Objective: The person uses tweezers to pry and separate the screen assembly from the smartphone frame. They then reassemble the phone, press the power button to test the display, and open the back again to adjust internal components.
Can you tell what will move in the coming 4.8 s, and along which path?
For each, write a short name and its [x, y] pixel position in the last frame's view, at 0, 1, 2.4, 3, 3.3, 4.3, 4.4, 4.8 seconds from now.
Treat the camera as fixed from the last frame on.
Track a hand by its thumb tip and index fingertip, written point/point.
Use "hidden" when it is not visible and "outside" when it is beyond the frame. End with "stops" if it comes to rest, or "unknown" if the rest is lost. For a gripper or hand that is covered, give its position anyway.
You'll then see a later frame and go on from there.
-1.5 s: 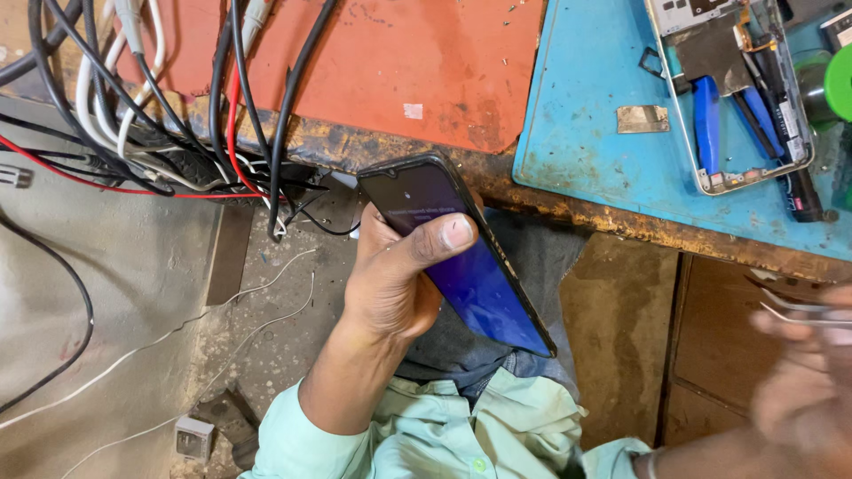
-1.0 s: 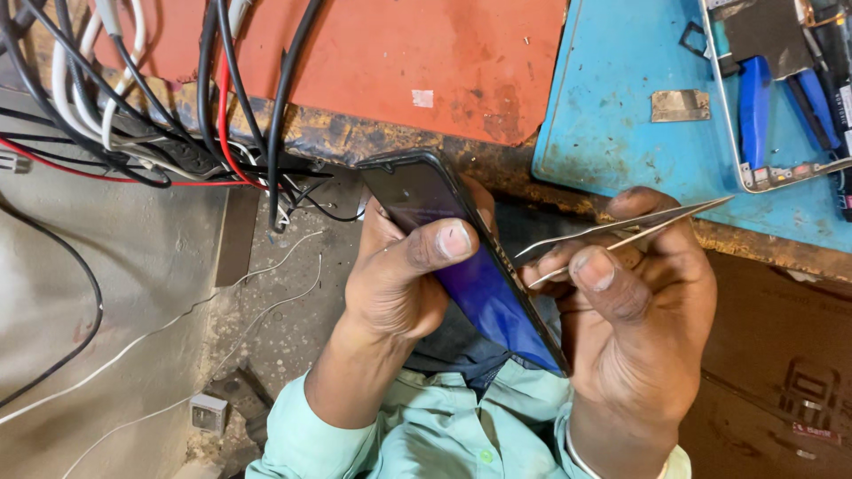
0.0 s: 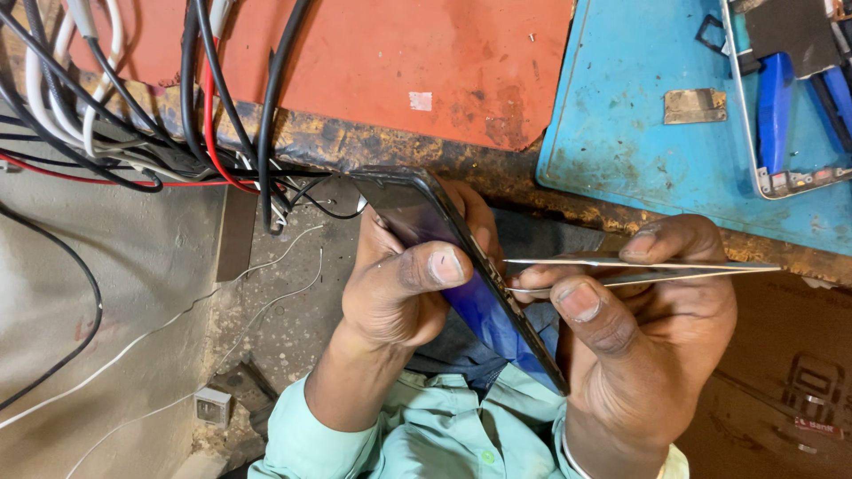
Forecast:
black Oppo smartphone with exposed back: [463, 286] [459, 284] [461, 304] [485, 316] [466, 329] [498, 357] [512, 369] [526, 360]
curved metal tweezers: [642, 270] [647, 277] [660, 315] [677, 466] outside outside outside outside
left hand: [454, 262]/[454, 242] [454, 262]/[463, 231] [434, 302]/[450, 203] [443, 364]/[558, 238] [404, 359]/[524, 233] [414, 378]/[555, 276] [431, 388]/[569, 290] [453, 389]/[583, 327]
right hand: [578, 286]/[629, 273] [573, 286]/[631, 271] [606, 332]/[646, 312] [609, 437]/[680, 434] outside/[811, 449] outside outside outside

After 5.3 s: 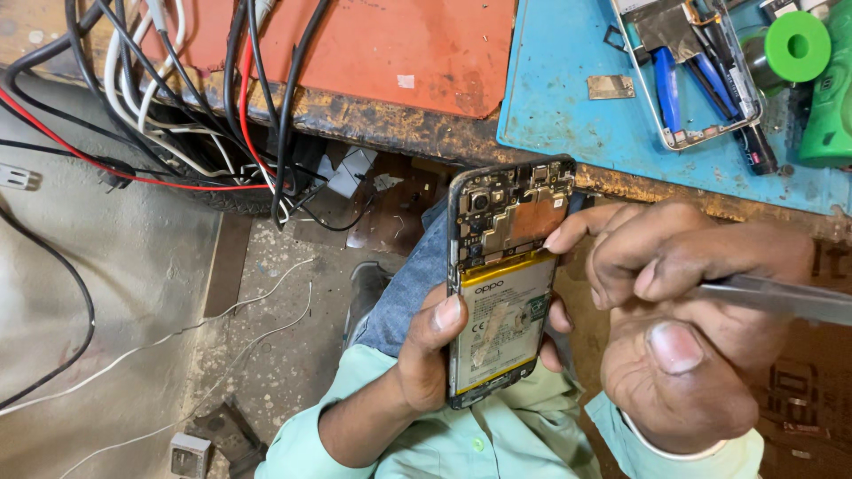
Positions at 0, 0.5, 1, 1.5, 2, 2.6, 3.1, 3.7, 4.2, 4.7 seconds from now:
black Oppo smartphone with exposed back: [506, 279] [517, 287] [534, 306] [498, 295] [494, 298] [492, 309] [495, 306] [499, 295] [514, 289] [526, 288]
curved metal tweezers: [779, 297] [775, 257] [773, 245] [741, 255] [662, 322] [633, 343] [645, 328] [658, 308] [683, 354] [623, 370]
left hand: [447, 302]/[547, 269] [460, 329]/[552, 276] [472, 341]/[564, 273] [412, 283]/[559, 312] [406, 304]/[519, 300] [406, 318]/[498, 307] [407, 312]/[506, 304] [413, 296]/[545, 295] [455, 299]/[554, 288] [494, 304]/[562, 261]
right hand: [660, 338]/[682, 280] [826, 298]/[772, 256] [778, 280]/[750, 243] [762, 283]/[756, 251] [629, 284]/[669, 299] [601, 305]/[653, 301] [621, 291]/[671, 291] [619, 291]/[653, 285] [696, 403]/[721, 325] [566, 373]/[605, 339]

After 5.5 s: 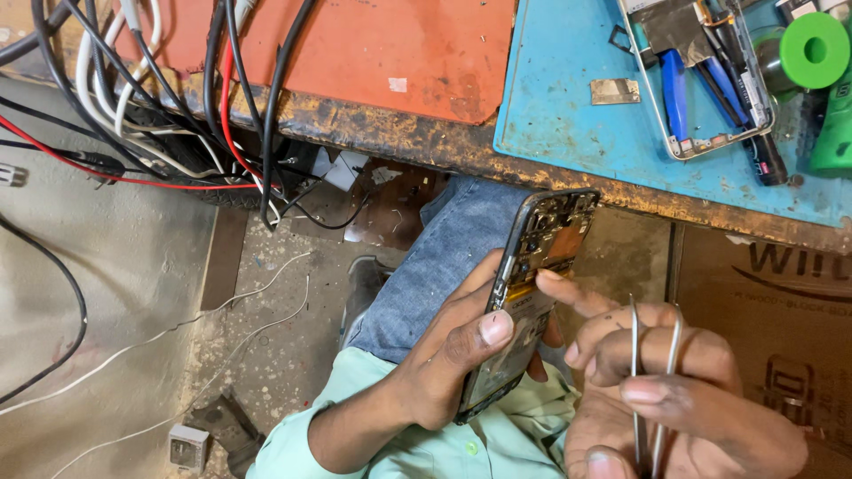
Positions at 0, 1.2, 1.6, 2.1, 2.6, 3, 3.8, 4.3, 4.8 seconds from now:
black Oppo smartphone with exposed back: [524, 302] [524, 313] [528, 313] [529, 305] [523, 302] [509, 300] [489, 281] [496, 295] [495, 296]
curved metal tweezers: [650, 406] [660, 348] [694, 329] [711, 319] [706, 299] [652, 148] [613, 115] stops
left hand: [499, 318]/[560, 273] [498, 303]/[554, 298] [498, 304]/[556, 303] [501, 304]/[550, 292] [499, 300]/[545, 287] [487, 293]/[541, 278] [475, 287]/[506, 270] [474, 297]/[517, 287] [474, 300]/[517, 287]
right hand: [596, 420]/[628, 377] [603, 315]/[654, 299] [632, 321]/[663, 296] [639, 299]/[661, 279] [642, 280]/[661, 274] [651, 180]/[668, 128] [523, 256]/[555, 210] [555, 277]/[575, 234] [561, 273]/[576, 253]

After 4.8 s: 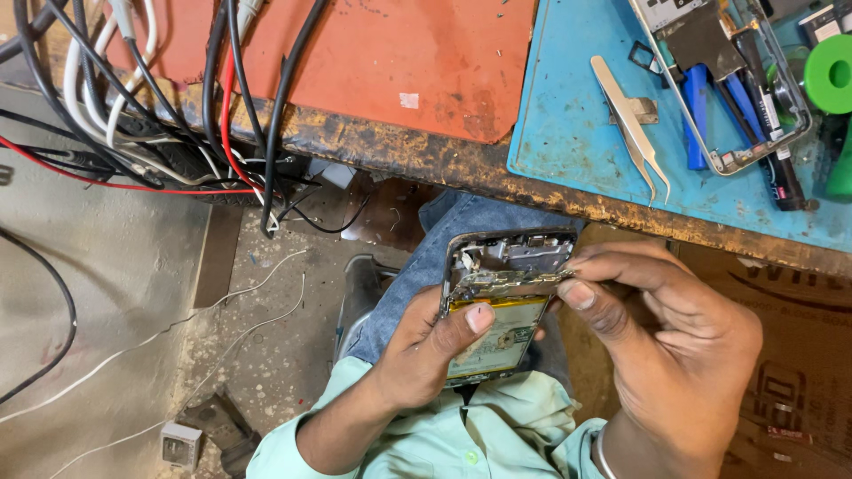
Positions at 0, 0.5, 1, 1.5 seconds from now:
right hand: [573, 288]/[589, 269] [575, 282]/[589, 269] [575, 286]/[591, 273] [569, 306]/[597, 285]

